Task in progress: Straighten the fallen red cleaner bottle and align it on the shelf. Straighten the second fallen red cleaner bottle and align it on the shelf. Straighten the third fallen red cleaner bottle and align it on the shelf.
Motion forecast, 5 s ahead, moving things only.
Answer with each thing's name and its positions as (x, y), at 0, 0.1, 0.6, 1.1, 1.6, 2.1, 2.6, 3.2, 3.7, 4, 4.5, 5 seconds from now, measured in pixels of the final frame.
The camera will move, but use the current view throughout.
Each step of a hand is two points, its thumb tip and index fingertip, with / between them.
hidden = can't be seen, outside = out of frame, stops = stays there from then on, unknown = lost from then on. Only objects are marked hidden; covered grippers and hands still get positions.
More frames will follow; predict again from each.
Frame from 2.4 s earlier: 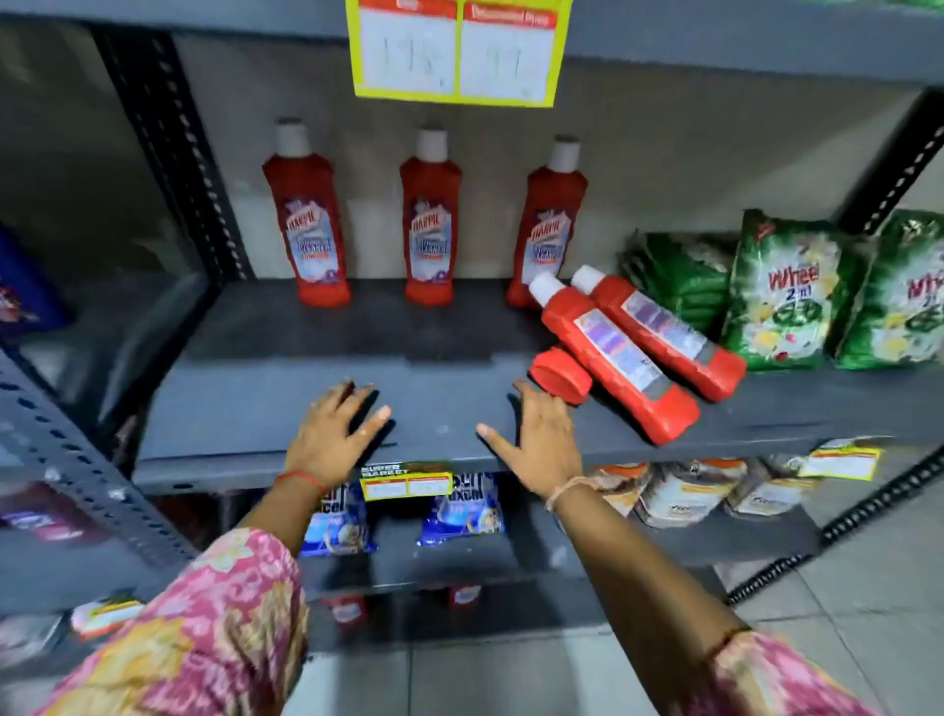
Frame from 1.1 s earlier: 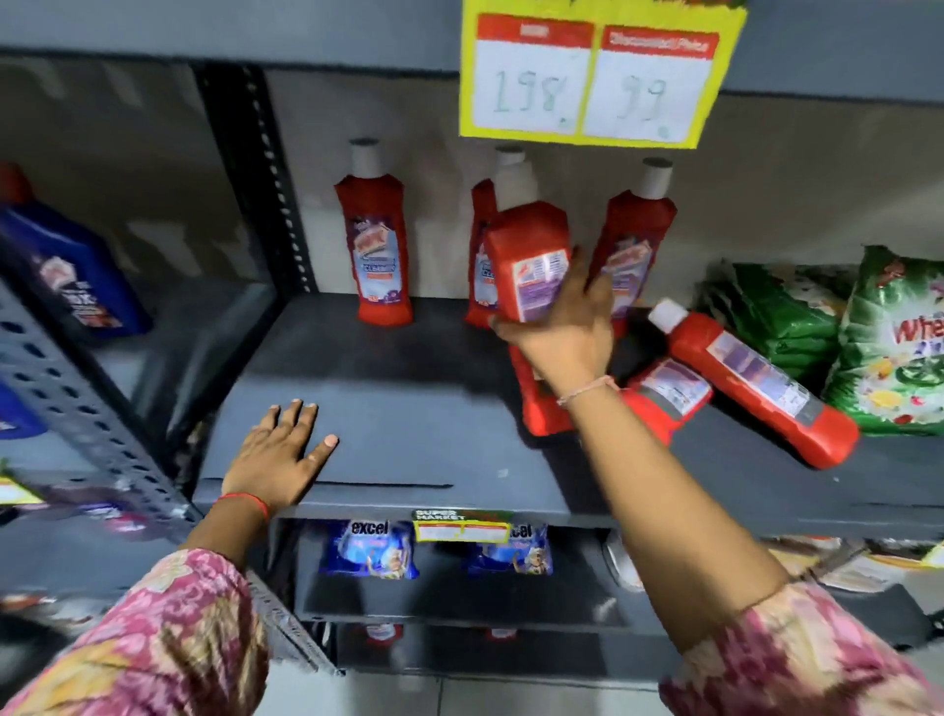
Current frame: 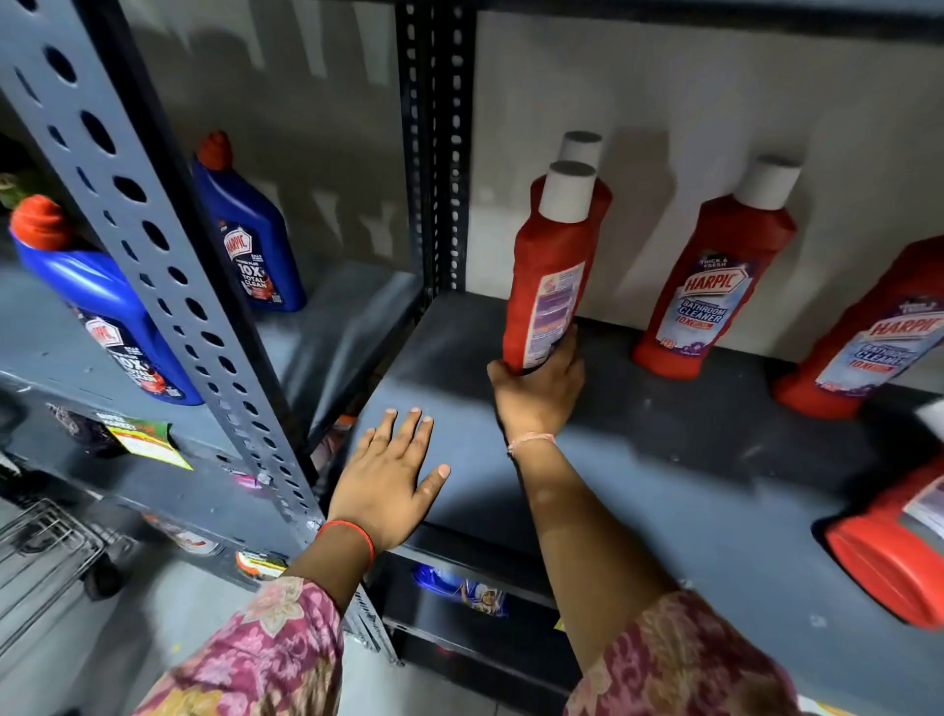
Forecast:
red Harpic cleaner bottle: outside outside outside outside outside outside outside (743, 321) (729, 327) (722, 338) (738, 342) (786, 363)
red Harpic cleaner bottle: (912, 531) (912, 531) (912, 531) (912, 531) (912, 531) (912, 531) (912, 531) (912, 531) (912, 531) (912, 531) (912, 531) outside
left hand: (444, 469)/(428, 409) (444, 469)/(428, 409) (445, 469)/(427, 409) (448, 463)/(426, 412) (765, 572)/(719, 491) (787, 580)/(722, 487) (628, 513)/(598, 446) (599, 511)/(555, 427) (601, 511)/(556, 428) (597, 507)/(563, 433) (595, 506)/(565, 438) (684, 527)/(634, 457)
right hand: (495, 362)/(569, 328) (494, 368)/(552, 324) (520, 381)/(539, 354) (547, 428)/(606, 375) outside outside (876, 395)/outside (645, 345)/(772, 353) (634, 400)/(732, 374) (666, 430)/(684, 394) (695, 421)/(731, 382) (865, 478)/outside

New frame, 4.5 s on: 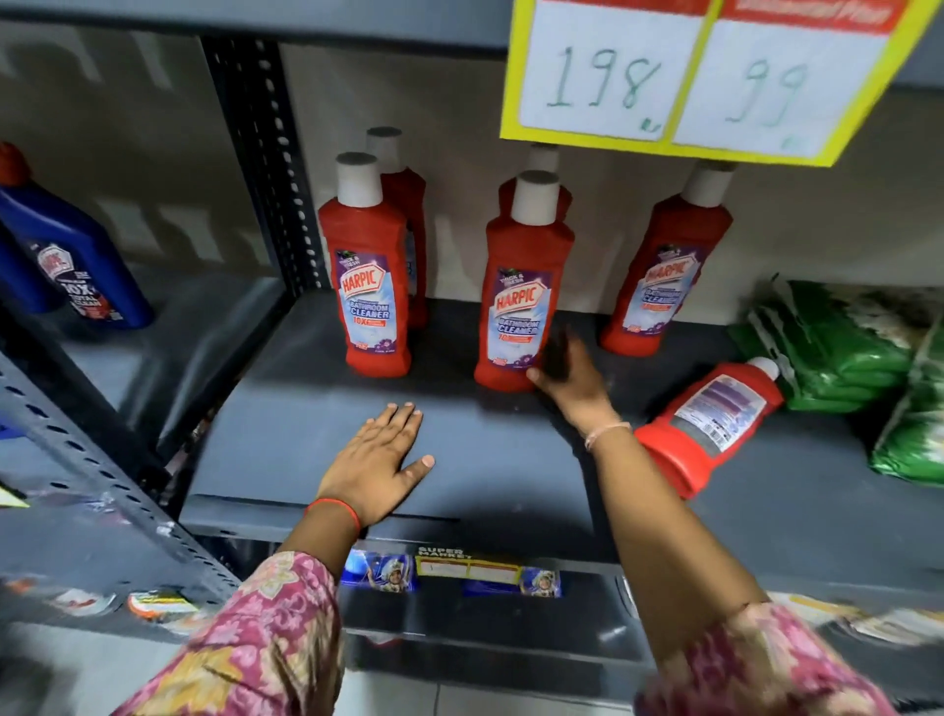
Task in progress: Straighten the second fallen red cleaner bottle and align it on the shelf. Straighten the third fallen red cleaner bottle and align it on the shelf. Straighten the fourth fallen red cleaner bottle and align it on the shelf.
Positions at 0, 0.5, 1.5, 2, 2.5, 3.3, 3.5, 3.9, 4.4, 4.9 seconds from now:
red Harpic cleaner bottle: (521, 295) (543, 305) (543, 305) (543, 305) (543, 305) (543, 305) (543, 305) (543, 305) (518, 294) (513, 391)
red Harpic cleaner bottle: (712, 422) (709, 420) (716, 316) (701, 348) (692, 335) (725, 414) (730, 416) (753, 435) stops
left hand: (436, 456)/(418, 406) (517, 461)/(477, 412) (555, 464)/(499, 404) (543, 488)/(491, 427) (531, 483)/(483, 423) (515, 463)/(478, 413) (514, 462)/(476, 411) (427, 456)/(402, 410) (394, 463)/(366, 408) (392, 459)/(365, 410)
right hand: (522, 371)/(553, 335) (655, 396)/(769, 411) (645, 378)/(739, 349) (664, 426)/(677, 398) (661, 417)/(673, 383) (689, 531)/(691, 473) (683, 539)/(709, 465) (525, 502)/(552, 452) (498, 384)/(519, 348) (497, 505)/(510, 450)

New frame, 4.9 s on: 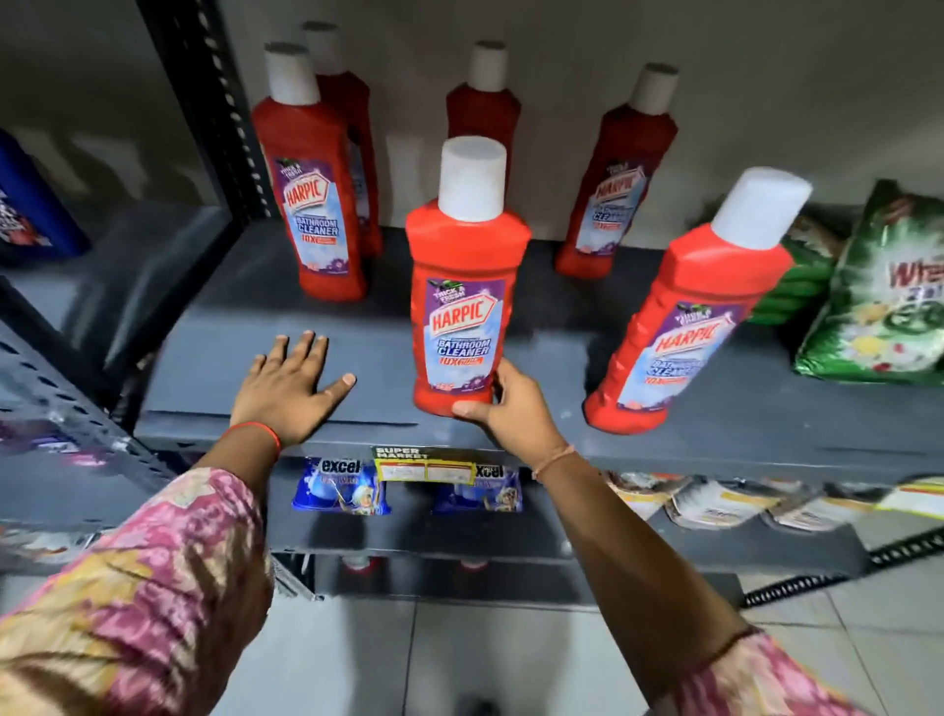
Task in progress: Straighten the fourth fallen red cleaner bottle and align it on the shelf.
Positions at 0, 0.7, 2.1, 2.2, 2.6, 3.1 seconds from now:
red Harpic cleaner bottle: (313, 189) (313, 189) (256, 269) (256, 268) (254, 269) (249, 274)
left hand: (350, 375)/(321, 331) (242, 355)/(225, 322) stops
right hand: (452, 410)/(465, 362) (291, 385)/(316, 332) (290, 384)/(310, 349) stops

